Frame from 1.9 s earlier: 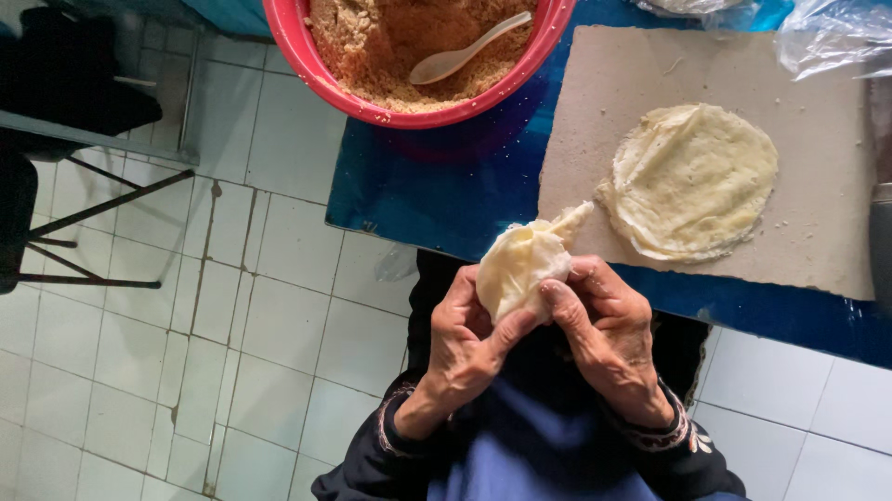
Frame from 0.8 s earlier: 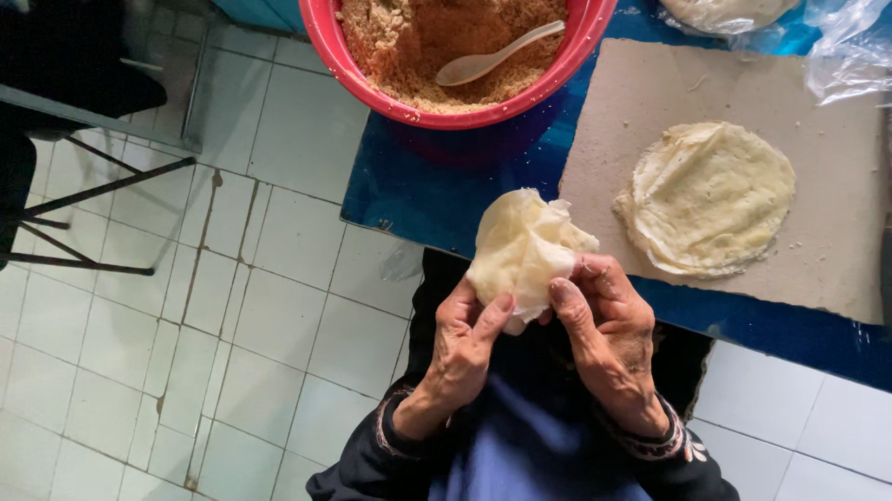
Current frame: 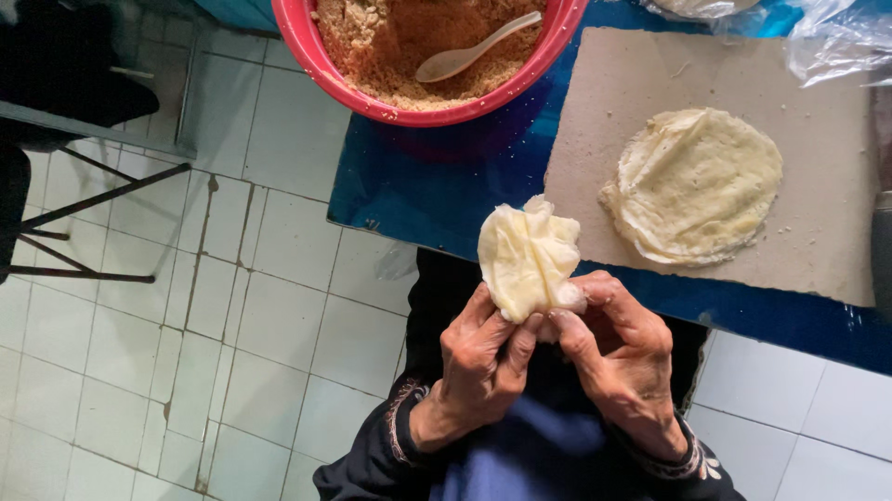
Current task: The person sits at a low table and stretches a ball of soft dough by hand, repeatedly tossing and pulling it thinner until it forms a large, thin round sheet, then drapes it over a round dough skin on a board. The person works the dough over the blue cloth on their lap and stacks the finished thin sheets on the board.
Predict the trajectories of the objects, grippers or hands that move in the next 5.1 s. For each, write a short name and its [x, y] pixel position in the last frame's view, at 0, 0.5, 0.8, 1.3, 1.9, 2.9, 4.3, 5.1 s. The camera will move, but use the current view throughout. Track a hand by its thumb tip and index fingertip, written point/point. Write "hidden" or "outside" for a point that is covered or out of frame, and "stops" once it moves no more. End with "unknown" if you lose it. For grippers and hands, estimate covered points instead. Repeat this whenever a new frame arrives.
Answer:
bunch of thin pale dough skins: [528, 259] [529, 260] [531, 265] [517, 257] [520, 252] [516, 248] [514, 253] [509, 273]
left hand: [535, 314]/[538, 288] [533, 313]/[537, 290] [526, 313]/[535, 293] [500, 293]/[517, 277] [516, 303]/[517, 265] [523, 307]/[522, 278] [476, 280]/[476, 258] [498, 311]/[492, 289]
right hand: [557, 316]/[559, 296] [554, 330]/[555, 302] [566, 321]/[566, 297] [542, 317]/[534, 307] [538, 323]/[548, 298] [544, 300]/[548, 277] [539, 305]/[565, 246] [537, 299]/[539, 261]

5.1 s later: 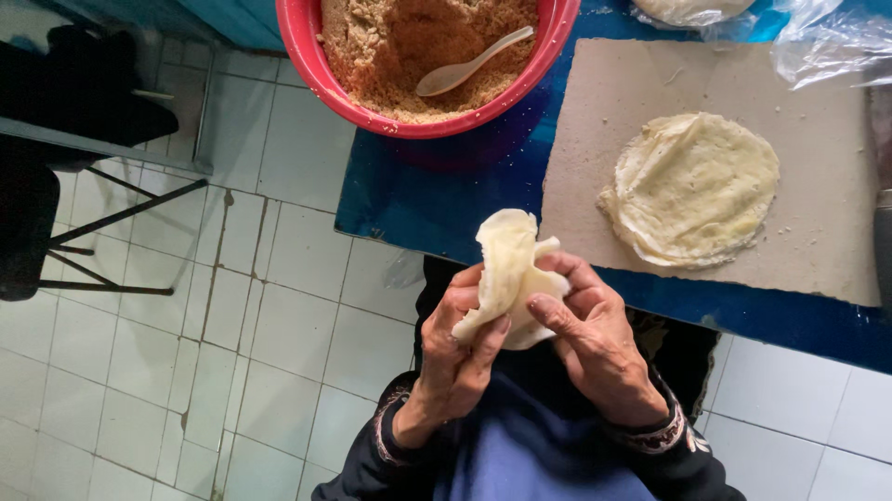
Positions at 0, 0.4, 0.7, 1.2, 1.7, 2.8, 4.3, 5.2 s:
bunch of thin pale dough skins: [511, 278] [509, 285] [495, 289] [507, 294] [485, 285] [481, 287] [501, 164] [512, 173]
single thin round dough skin: hidden hidden hidden hidden hidden hidden [742, 292] outside
left hand: [501, 316]/[494, 294] [514, 309]/[497, 280] [492, 313]/[476, 279] [507, 322]/[495, 285] [453, 286]/[453, 259] [442, 288]/[450, 254] [479, 148]/[454, 110] [497, 150]/[477, 114]
right hand: [540, 304]/[542, 266] [548, 309]/[557, 276] [553, 320]/[556, 271] [550, 308]/[562, 269] [556, 299]/[551, 262] [544, 319]/[536, 291] [772, 331]/[752, 310] [880, 162]/outside

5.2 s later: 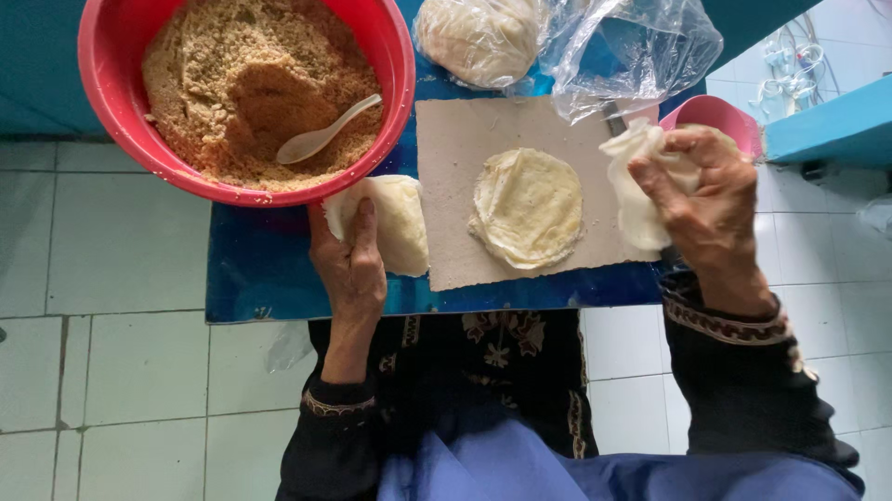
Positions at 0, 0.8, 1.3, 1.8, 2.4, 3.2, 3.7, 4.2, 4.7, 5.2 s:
bunch of thin pale dough skins: [386, 221] [390, 223] [392, 223] [427, 240] [459, 257] [478, 342] [465, 327] [464, 331] [469, 332] [499, 417]
single thin round dough skin: [645, 184] [524, 200] [521, 210] [535, 204] stops
left hand: [367, 203]/[339, 174] [373, 203]/[348, 177] [378, 207]/[355, 180] [384, 221]/[406, 195] [453, 270]/[430, 229] [461, 372]/[475, 348] [483, 371]/[473, 354] [485, 379]/[479, 372] [490, 376]/[474, 351] [464, 397]/[464, 385]
right hand: [632, 166]/[643, 151] [508, 211]/[511, 197] [516, 159]/[507, 143] [460, 272]/[445, 219] [498, 266]/[494, 250] [487, 400]/[503, 358] [502, 378]/[499, 360] [501, 386]/[496, 369] [509, 378]/[501, 361] [516, 367]/[504, 371]

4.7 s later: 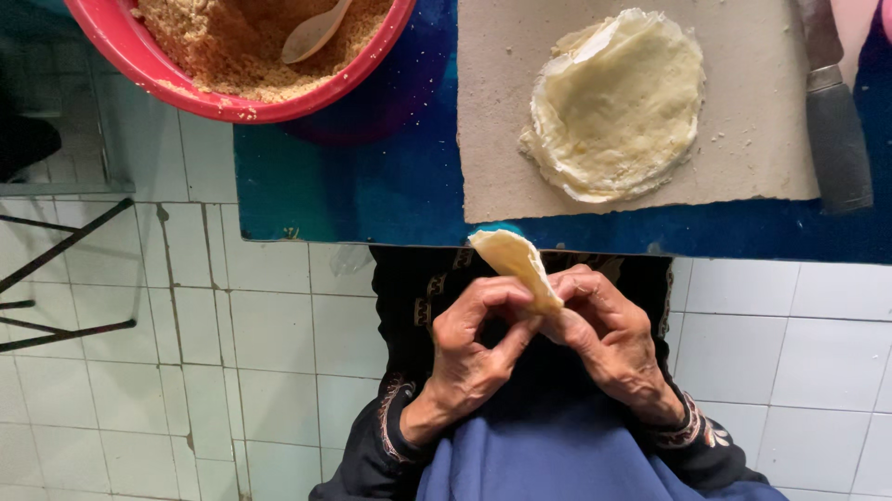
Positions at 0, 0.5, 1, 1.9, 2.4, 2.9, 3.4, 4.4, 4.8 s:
bunch of thin pale dough skins: [519, 266] [546, 356] [530, 314] [526, 311] [516, 304] [516, 299] [518, 296] [495, 289] [491, 294]
left hand: [537, 317]/[520, 289] [511, 329]/[516, 315] [503, 349]/[510, 282] [513, 346]/[478, 266] [507, 334]/[478, 263] [545, 367]/[485, 266] [532, 343]/[481, 266] [499, 332]/[483, 302] [496, 333]/[480, 304]
right hand: [559, 322]/[553, 302] [573, 309]/[559, 310] [581, 278]/[559, 261] [577, 304]/[583, 284] [541, 359]/[539, 334] [538, 337]/[541, 321] [548, 328]/[546, 316] [521, 333]/[524, 314] [522, 330]/[522, 311]

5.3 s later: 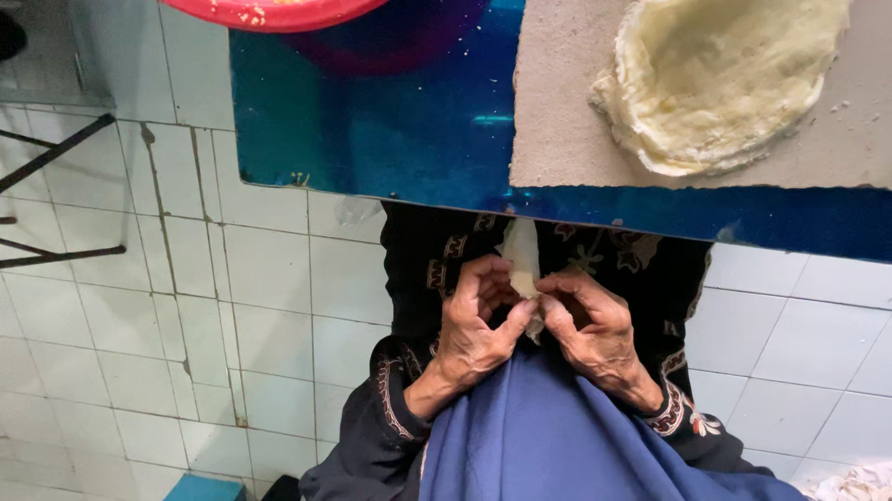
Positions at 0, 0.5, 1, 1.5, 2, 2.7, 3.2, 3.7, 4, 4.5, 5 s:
bunch of thin pale dough skins: [523, 264] [536, 255] [542, 257] [520, 273] [491, 281] [500, 293] [491, 290] [489, 285] [494, 290] [502, 298] [496, 304]
left hand: [535, 304]/[510, 264] [523, 302]/[534, 277] [520, 297]/[522, 265] [516, 299]/[510, 282] [483, 309]/[481, 295] [487, 317]/[488, 296] [486, 305]/[480, 294] [491, 318]/[479, 295] [481, 298]/[475, 282] [490, 308]/[490, 295] [485, 310]/[491, 292]
right hand: [549, 301]/[545, 287] [548, 295]/[553, 278] [553, 290]/[553, 272] [540, 298]/[533, 281] [506, 299]/[507, 285] [511, 295]/[516, 283] [511, 297]/[511, 276] [509, 298]/[510, 287] [522, 281]/[519, 272] [523, 287]/[518, 280] [512, 295]/[511, 282]

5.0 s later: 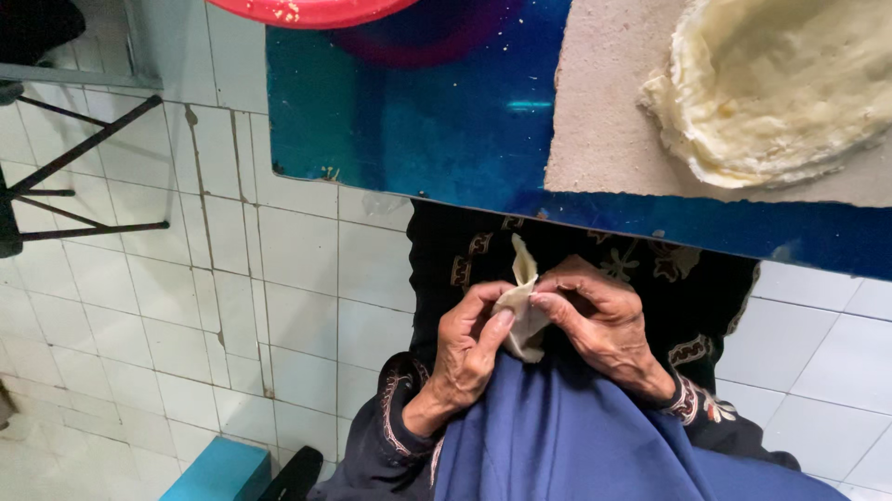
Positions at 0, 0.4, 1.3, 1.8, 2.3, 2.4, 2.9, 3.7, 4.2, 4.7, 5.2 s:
bunch of thin pale dough skins: [523, 303] [528, 296] [525, 293] [517, 285] [517, 278] [512, 279] [533, 278] [527, 279] [526, 273] [529, 265] [524, 279]
left hand: [511, 309]/[518, 291] [517, 303]/[516, 294] [507, 309]/[510, 301] [503, 286]/[497, 275] [500, 281]/[490, 264] [501, 283]/[492, 265] [529, 303]/[522, 292] [514, 285]/[507, 277] [526, 288]/[511, 262] [516, 293]/[514, 285] [503, 276]/[496, 269]
right hand: [539, 295]/[539, 282] [553, 284]/[552, 271] [539, 294]/[541, 276] [549, 279]/[547, 259] [540, 300]/[535, 266] [533, 305]/[527, 275] [547, 290]/[555, 245] [556, 281]/[550, 254] [554, 278]/[546, 262] [546, 286]/[552, 265] [558, 274]/[560, 264]

